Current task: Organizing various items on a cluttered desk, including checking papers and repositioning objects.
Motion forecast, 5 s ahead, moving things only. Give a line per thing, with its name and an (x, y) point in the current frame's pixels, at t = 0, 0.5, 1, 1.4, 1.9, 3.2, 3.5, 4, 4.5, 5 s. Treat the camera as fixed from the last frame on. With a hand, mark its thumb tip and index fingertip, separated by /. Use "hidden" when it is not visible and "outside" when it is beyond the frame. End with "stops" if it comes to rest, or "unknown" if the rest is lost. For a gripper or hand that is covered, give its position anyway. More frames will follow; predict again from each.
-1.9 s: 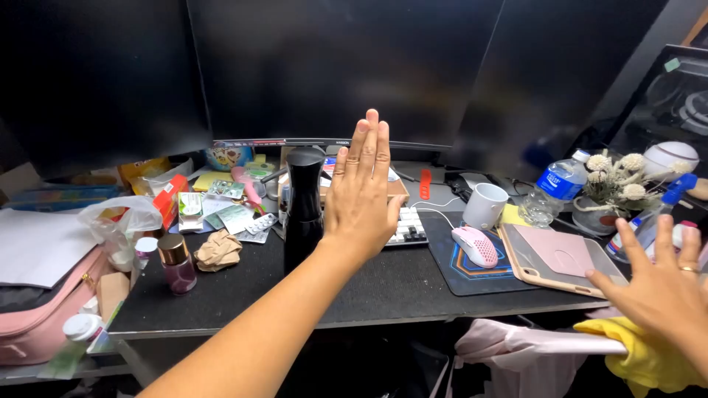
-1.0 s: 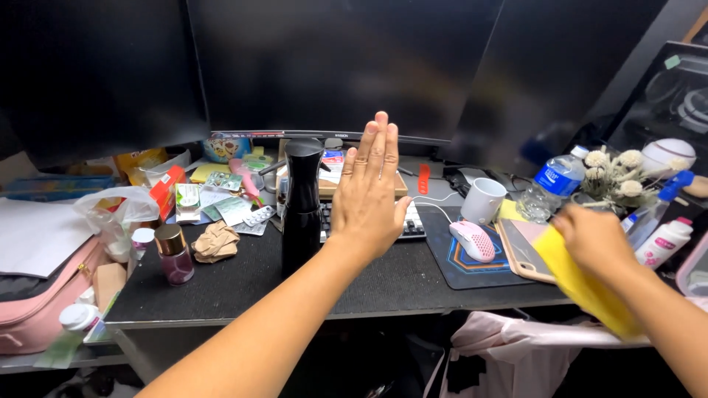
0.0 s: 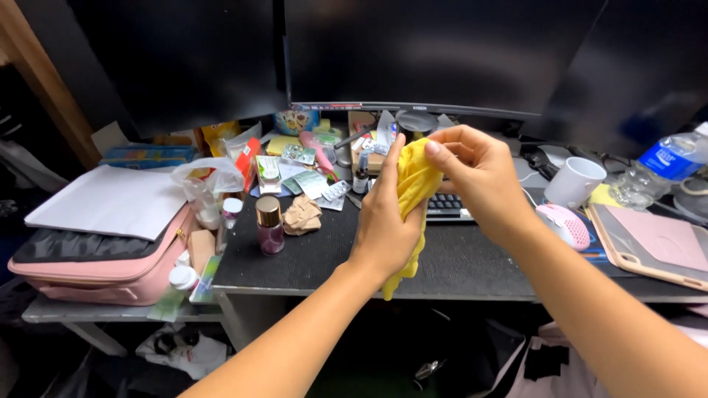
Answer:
yellow cloth: (414, 205) (350, 153) (308, 183) (286, 172) (281, 161) (289, 151) (279, 161) (277, 142) (261, 140) (261, 140)
black spray bottle: (407, 185) (407, 185) (407, 185) (383, 182) (417, 181) (380, 125) stops
red and blue plastic card case: (401, 136) (401, 136) (401, 136) (401, 136) (401, 136) (401, 136) (401, 136) (395, 140) (384, 134) (356, 177)
left hand: (424, 198)/(397, 133) (366, 152)/(337, 100) (317, 172)/(295, 136) (315, 164)/(297, 135) (312, 164)/(304, 135) (317, 172)/(317, 148) (309, 182)/(311, 161) (313, 182)/(299, 155) (321, 160)/(303, 136) (329, 136)/(335, 145)
right hand: (432, 144)/(427, 145) (353, 129)/(357, 103) (348, 101)/(346, 85) (345, 129)/(396, 104) (395, 138)/(429, 119) (357, 156)/(365, 147) (368, 145)/(373, 136) (379, 136)/(373, 118) (358, 133)/(356, 107) (334, 131)/(330, 150)

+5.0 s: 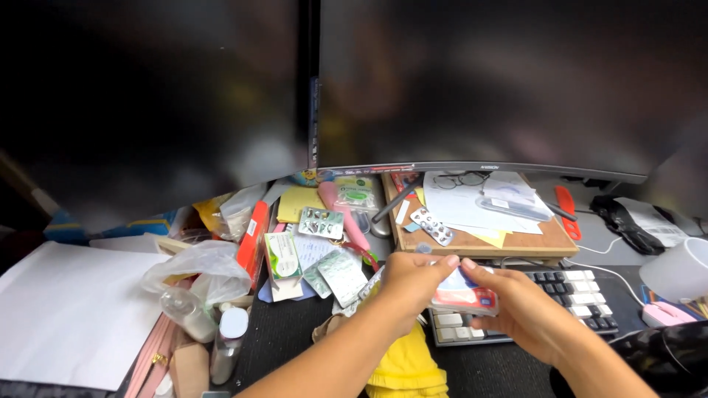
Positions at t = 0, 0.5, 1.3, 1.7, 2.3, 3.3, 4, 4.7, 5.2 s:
red and blue plastic card case: (465, 292) (464, 311) (491, 383) (487, 379) stops
thin-framed eyeglasses: (460, 179) (460, 179) (460, 179) (460, 179) (460, 179) (460, 179) (448, 203) (538, 292) (470, 364)
left hand: (454, 260)/(455, 266) (460, 276)/(436, 297) (450, 252)/(434, 244) (422, 233)/(410, 224) (413, 229)/(405, 221) (412, 228)/(408, 229) (410, 229)/(407, 220) (428, 228)/(429, 221) (415, 254)/(413, 246)
right hand: (471, 260)/(454, 280) (468, 278)/(453, 289) (491, 364)/(503, 353) (485, 255)/(484, 240) (464, 240)/(446, 216) (492, 203)/(481, 199) (464, 208)/(459, 197) (526, 266)/(524, 271) (477, 364)/(458, 355)

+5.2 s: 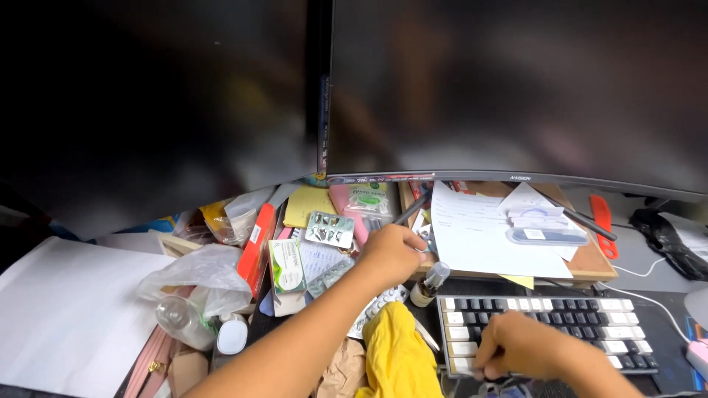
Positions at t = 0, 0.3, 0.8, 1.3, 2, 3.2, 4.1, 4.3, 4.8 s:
slim clear plastic case: (547, 235) (547, 235) (547, 235) (517, 236) (483, 249) (412, 224) (405, 228) (404, 229) (414, 234)
white paper sheets with handwritten note: (492, 232) (492, 232) (492, 232) (492, 232) (492, 232) (488, 226) (488, 225) (484, 228) (496, 250)
folded white receipt: (538, 218) (538, 218) (538, 218) (538, 218) (538, 218) (530, 216) (520, 206) (509, 217) (484, 209)
left hand: (423, 258)/(421, 249) (409, 255)/(409, 247) (429, 264)/(435, 249) (420, 250)/(425, 240) (478, 239)/(480, 231) (416, 201)/(422, 202) (426, 233)/(424, 226) (427, 237)/(418, 230) (435, 238)/(434, 226)
right hand: (491, 377)/(471, 366) (496, 385)/(477, 371) (495, 315)/(489, 309) (527, 250)/(517, 226) (491, 221)/(490, 224) (539, 231)/(540, 202) (524, 215)/(537, 205) (508, 238)/(521, 205) (487, 228)/(480, 209)

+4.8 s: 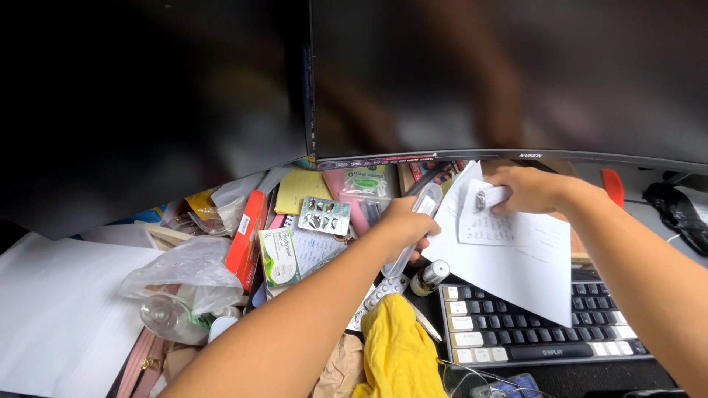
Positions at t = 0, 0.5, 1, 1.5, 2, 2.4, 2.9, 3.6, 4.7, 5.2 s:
slim clear plastic case: (413, 229) (407, 221) (403, 219) (399, 207) (412, 217) (429, 217) (433, 229) (430, 230) (412, 215) (423, 190)
white paper sheets with handwritten note: (503, 243) (499, 228) (498, 227) (537, 236) (608, 200) (504, 224) (489, 230) (490, 235) (543, 232) (621, 234)
folded white receipt: (490, 198) (551, 204) (590, 215) (586, 188) (691, 176) (543, 216) (524, 224) (516, 225) (580, 242) (647, 253)
left hand: (438, 229)/(436, 216) (438, 220)/(428, 204) (433, 221)/(428, 202) (427, 202)/(422, 187) (437, 210)/(431, 199) (447, 211)/(442, 201) (454, 218)/(448, 212) (450, 226)/(444, 216) (432, 210)/(426, 202) (424, 215)/(418, 200)
right hand: (493, 216)/(485, 196) (544, 221)/(532, 203) (591, 237)/(585, 216) (579, 216)/(577, 198) (672, 189)/(668, 188) (521, 217)/(527, 207) (497, 221)/(506, 208) (485, 219)/(502, 209) (554, 213)/(577, 209) (628, 208)/(646, 214)

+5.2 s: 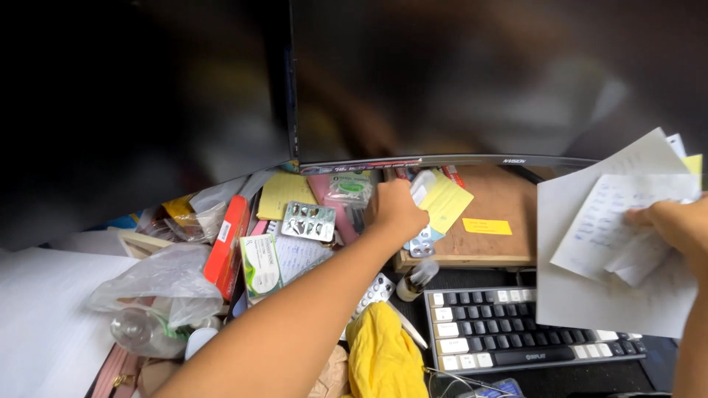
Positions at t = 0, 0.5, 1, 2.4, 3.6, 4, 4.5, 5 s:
slim clear plastic case: (418, 190) (450, 210) hidden hidden hidden hidden hidden hidden
white paper sheets with handwritten note: (614, 238) (604, 198) (436, 226) (363, 265) (374, 262) (399, 288) (409, 293) (406, 288)
folded white receipt: (638, 256) (652, 233) (484, 242) (547, 323) (549, 257) (520, 290) (475, 242) (384, 270)
folded yellow paper: (445, 201) (445, 201) (445, 201) (445, 201) (497, 206) (418, 278) (383, 300) (364, 322)
left hand: (419, 215)/(412, 200) (491, 158)/(474, 183) (416, 209)/(430, 206) (343, 241)/(349, 237) (343, 242)/(354, 237) (377, 253)/(384, 249) (383, 273)/(385, 260) (373, 269)/(376, 257)
right hand: (621, 212)/(640, 219) (636, 178)/(632, 192) (451, 201)/(466, 200) (506, 256)/(495, 249) (547, 201)/(550, 190) (456, 219)/(443, 211) (499, 181)/(465, 172) (402, 205)/(397, 192)

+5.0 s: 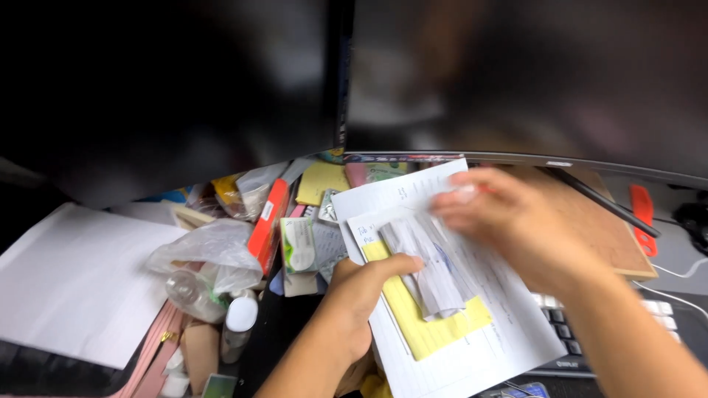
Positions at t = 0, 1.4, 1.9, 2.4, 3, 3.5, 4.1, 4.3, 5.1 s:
white paper sheets with handwritten note: (448, 287) (388, 266) (370, 263) (370, 261) (444, 270) (427, 269) (487, 244) (484, 243) (411, 246)
folded white receipt: (426, 268) (368, 245) (351, 242) (353, 240) (422, 241) (358, 211) (383, 188) (378, 188) (288, 218)
folded yellow paper: (431, 310) (374, 290) (356, 287) (357, 285) (425, 290) (460, 278) (513, 258) (506, 256) (432, 275)
red SIM starter pack: hidden (502, 203) (522, 211) (502, 248) (488, 225) (422, 261) (458, 248) (451, 247) (369, 273)
silver pill blister pack: hidden (463, 236) (463, 236) (480, 221) (514, 160) (430, 191) (472, 177) (467, 180) (380, 185)
left hand: (417, 265)/(417, 255) (357, 242)/(360, 233) (340, 242)/(344, 232) (342, 239)/(347, 230) (418, 238)/(419, 231) (407, 223)/(418, 226) (445, 207)/(446, 208) (438, 208)/(442, 211) (354, 232)/(365, 234)
right hand: (448, 205)/(442, 192) (502, 226)/(525, 215) (518, 213)/(519, 202) (495, 268)/(488, 238) (473, 201)/(482, 221) (422, 248)/(437, 250) (416, 174)/(411, 195) (359, 189)/(356, 212) (430, 224)/(418, 237)

